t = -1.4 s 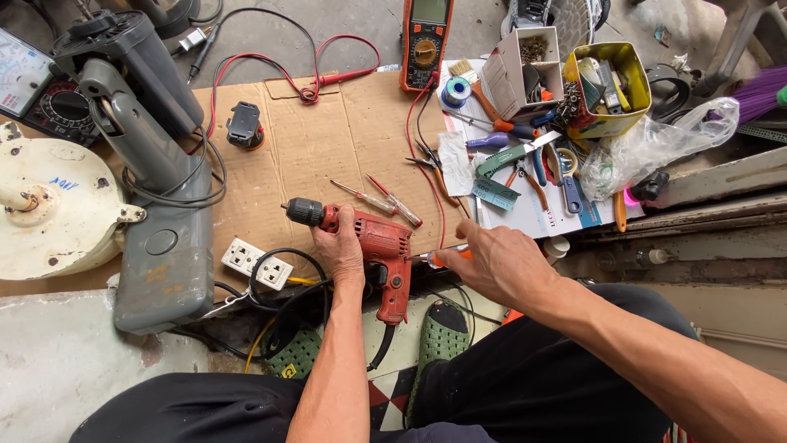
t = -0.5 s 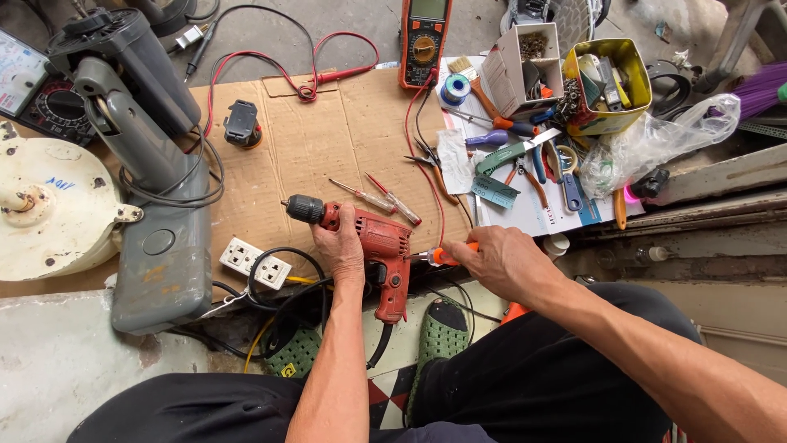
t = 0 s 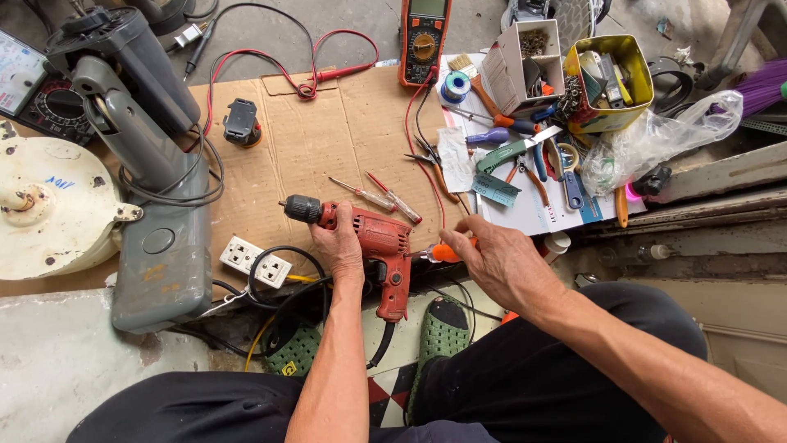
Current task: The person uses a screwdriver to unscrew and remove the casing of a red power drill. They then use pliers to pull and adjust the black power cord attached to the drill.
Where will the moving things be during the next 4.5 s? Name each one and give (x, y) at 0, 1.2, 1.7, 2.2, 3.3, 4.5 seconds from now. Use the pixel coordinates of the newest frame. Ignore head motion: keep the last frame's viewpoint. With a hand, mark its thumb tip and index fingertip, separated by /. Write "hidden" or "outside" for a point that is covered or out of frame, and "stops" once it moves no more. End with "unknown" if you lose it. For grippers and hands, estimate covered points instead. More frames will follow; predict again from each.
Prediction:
red corded power drill: (373, 235) (353, 216) (355, 212) (342, 225) (339, 223) (342, 218)
orange-handled screwdriver: (445, 252) (409, 219) (410, 203) (390, 231) (381, 228) (411, 223)
left hand: (349, 200)/(333, 207) (403, 263)/(361, 250) (404, 265)/(358, 243) (336, 293)/(306, 265) (340, 256)/(339, 265) (354, 258)/(327, 261)
right hand: (441, 234)/(455, 239) (396, 230)/(401, 204) (401, 204)/(413, 191) (385, 225)/(395, 212) (370, 220)/(383, 207) (404, 219)/(424, 202)

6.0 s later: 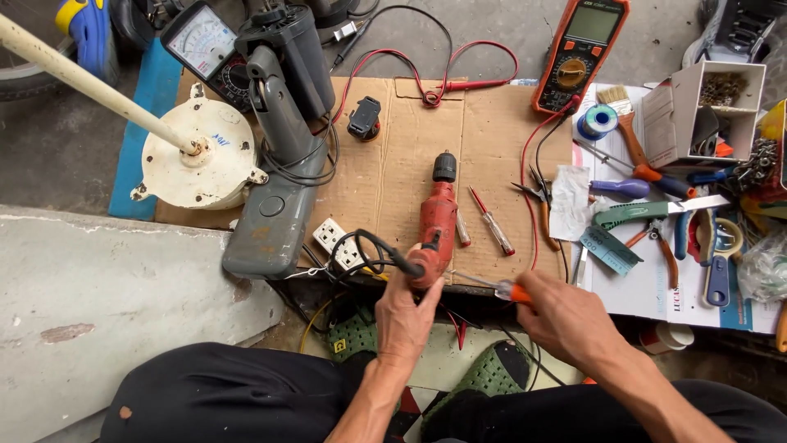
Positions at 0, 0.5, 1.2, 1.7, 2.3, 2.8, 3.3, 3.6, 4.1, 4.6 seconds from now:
red corded power drill: (437, 228) (440, 238) (455, 239) (472, 246) (470, 244) (451, 249) (445, 247) (445, 248) (425, 255) (416, 246)
orange-handled screwdriver: (512, 292) (513, 289) (534, 313) (530, 321) (534, 318) (521, 337) (515, 337) (514, 338) (469, 287) (427, 294)
clear tester screwdriver with red shaft: (491, 221) (491, 221) (491, 221) (491, 221) (445, 263) (403, 302) (415, 296) (421, 301) (392, 295) (359, 300)
left hand: (441, 283)/(423, 253) (466, 298)/(456, 253) (453, 278)/(461, 267) (475, 205)/(482, 193) (519, 169)/(550, 154) (428, 291)/(420, 292) (432, 290)/(431, 285) (436, 295)/(436, 290) (408, 282)/(413, 275) (379, 282)/(387, 278)
right hand: (524, 307)/(521, 300) (469, 266)/(496, 267) (527, 268)/(543, 273) (524, 269)/(533, 281) (523, 268)/(531, 274) (510, 278)/(530, 289) (505, 281)/(524, 290) (500, 280)/(520, 288) (423, 276)/(452, 273) (408, 302)/(420, 265)

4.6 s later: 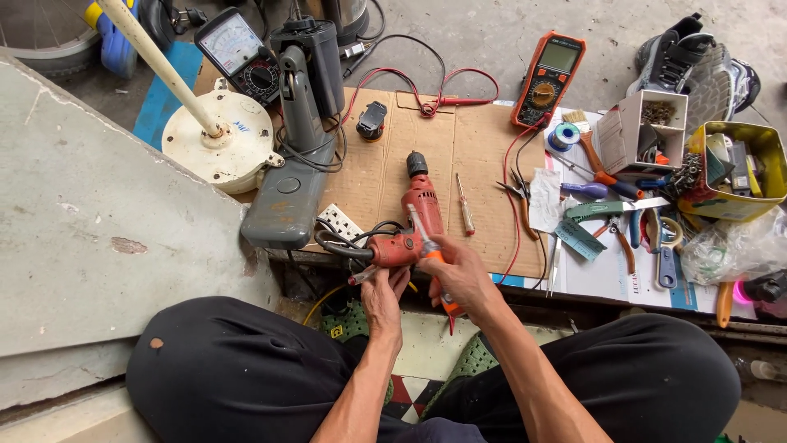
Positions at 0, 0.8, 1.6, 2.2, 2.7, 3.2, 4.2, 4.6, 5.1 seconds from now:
red corded power drill: (421, 221) (422, 223) (422, 216) (437, 221) (428, 207) (452, 214) (449, 223) (445, 218) (439, 217)
orange-handled screwdriver: (433, 258) (485, 266) (480, 245) (535, 232) (510, 236) (519, 269) (510, 270) stops
clear tester screwdriver with red shaft: (365, 274) (364, 281) (352, 256) (415, 236) (381, 192) (433, 229) (396, 241) (381, 243) (382, 239)
left hand: (386, 256)/(390, 257) (385, 268)/(391, 263) (377, 249)/(382, 239) (432, 231)/(433, 232) (404, 178)/(410, 186) (450, 213)/(455, 216) (421, 228)/(412, 231) (408, 234)/(407, 235) (406, 231)/(411, 232)
right hand: (418, 261)/(425, 237) (480, 274)/(482, 259) (484, 241)/(477, 245) (560, 209)/(571, 216) (533, 206)/(544, 219) (526, 243)/(543, 259) (523, 251)/(532, 266) stops

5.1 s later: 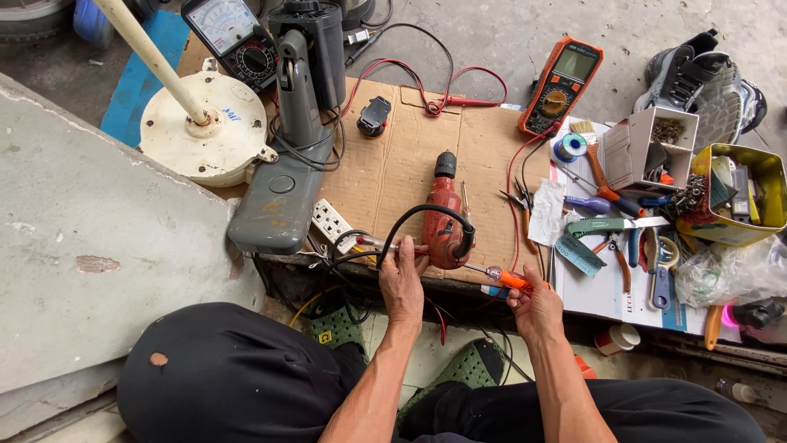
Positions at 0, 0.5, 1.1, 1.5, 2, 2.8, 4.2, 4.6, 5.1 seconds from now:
red corded power drill: (444, 225) (436, 221) (422, 224) (421, 223) (419, 226) (420, 224) (422, 228) (425, 226) (426, 220)
orange-handled screwdriver: (505, 277) (509, 265) (506, 256) (505, 245) (507, 240) (521, 238) (491, 261) (491, 251) (505, 267)
clear tester screwdriver with red shaft: (382, 245) (370, 246) hidden hidden hidden hidden hidden hidden (355, 229)
left hand: (409, 239)/(413, 239) (400, 237)/(399, 239) (393, 250)/(383, 244) (395, 252)/(381, 249) (395, 253)/(380, 249) (394, 249)/(382, 245) (400, 264)/(387, 258) (403, 261)/(394, 254) (401, 247)/(387, 236)
right hand: (525, 263)/(530, 278) (529, 247)/(539, 256) (512, 251)/(520, 254) (508, 241)/(518, 253) (508, 224)/(518, 221) (516, 233)/(521, 227) (491, 244)/(489, 266) (496, 261)/(508, 257) (497, 252)/(509, 286)

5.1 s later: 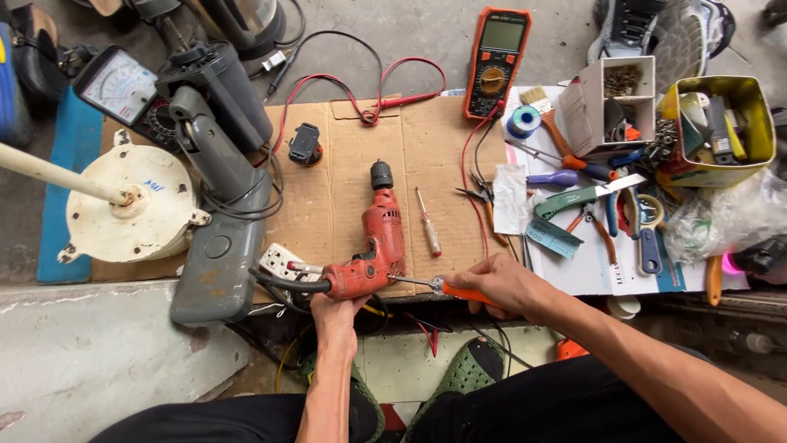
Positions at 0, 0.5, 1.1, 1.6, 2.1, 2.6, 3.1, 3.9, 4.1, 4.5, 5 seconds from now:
red corded power drill: (382, 240) (387, 240) (390, 239) (390, 241) (396, 238) (405, 239) (416, 228) (416, 222) stops
orange-handled screwdriver: (454, 289) (451, 285) (456, 286) (444, 272) (454, 281) (493, 303) (497, 287) (499, 298) stops
clear tester screwdriver with red shaft: (310, 268) (321, 257) (340, 249) (348, 248) (378, 231) (423, 294) (348, 233) (408, 228) (410, 229) (423, 236) (409, 239)
left hand: (361, 275)/(347, 265) (365, 265)/(359, 257) (365, 268)/(367, 245) (380, 267)/(377, 247) (392, 254)/(393, 236) (422, 327)/(426, 305) (368, 257)/(378, 270) (427, 237)/(419, 232) (427, 237)/(420, 233) (437, 244)/(431, 241) (427, 246)/(421, 241)
right hand: (442, 276)/(463, 308) (445, 278)/(466, 304) (448, 287)/(468, 309) (432, 273)/(445, 279) (448, 305)/(441, 272) (440, 228)/(446, 234) (484, 215)/(492, 232) (487, 224)/(492, 249) stops

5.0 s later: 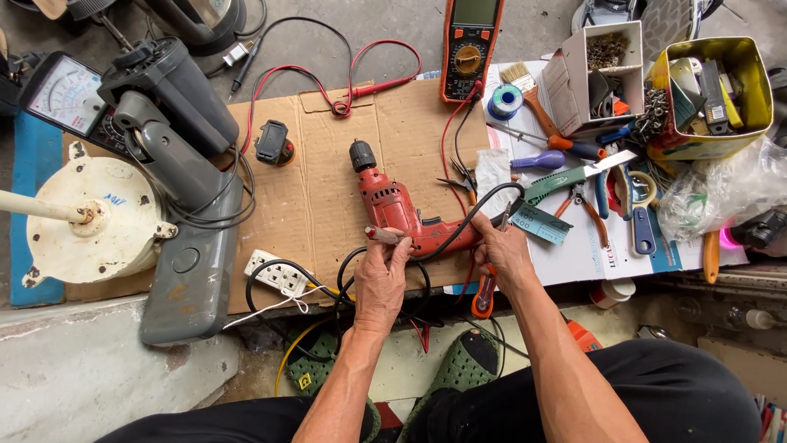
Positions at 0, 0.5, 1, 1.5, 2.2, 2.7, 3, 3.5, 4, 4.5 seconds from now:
red corded power drill: (395, 213) (395, 214) (395, 214) (395, 215) (395, 214) (389, 218) (363, 231) (343, 244) (345, 232) (347, 222)
orange-handled screwdriver: (486, 288) (486, 288) (485, 288) (484, 289) (484, 293) (479, 302) (465, 316) (436, 345) (422, 361) (565, 262)
clear tester screwdriver with red shaft: (389, 235) (394, 244) (395, 249) (386, 255) (391, 238) (368, 254) (325, 264) (275, 236) (261, 208) (261, 208)
left hand: (407, 241)/(401, 236) (411, 245)/(406, 241) (415, 247)/(408, 244) (408, 250)/(404, 245) (411, 245)/(405, 240) (391, 254)/(385, 247) (348, 259)/(349, 253) (298, 239)/(309, 234) (393, 307)/(352, 257) (357, 263)/(347, 275)
right hand: (473, 215)/(478, 239) (473, 212)/(482, 236) (473, 212)/(481, 237) (471, 210)/(479, 235) (470, 211)/(478, 236) (461, 218)/(471, 243) (396, 243)/(407, 251) (373, 264)/(392, 279) (338, 271)/(364, 272) (486, 184)/(466, 103)

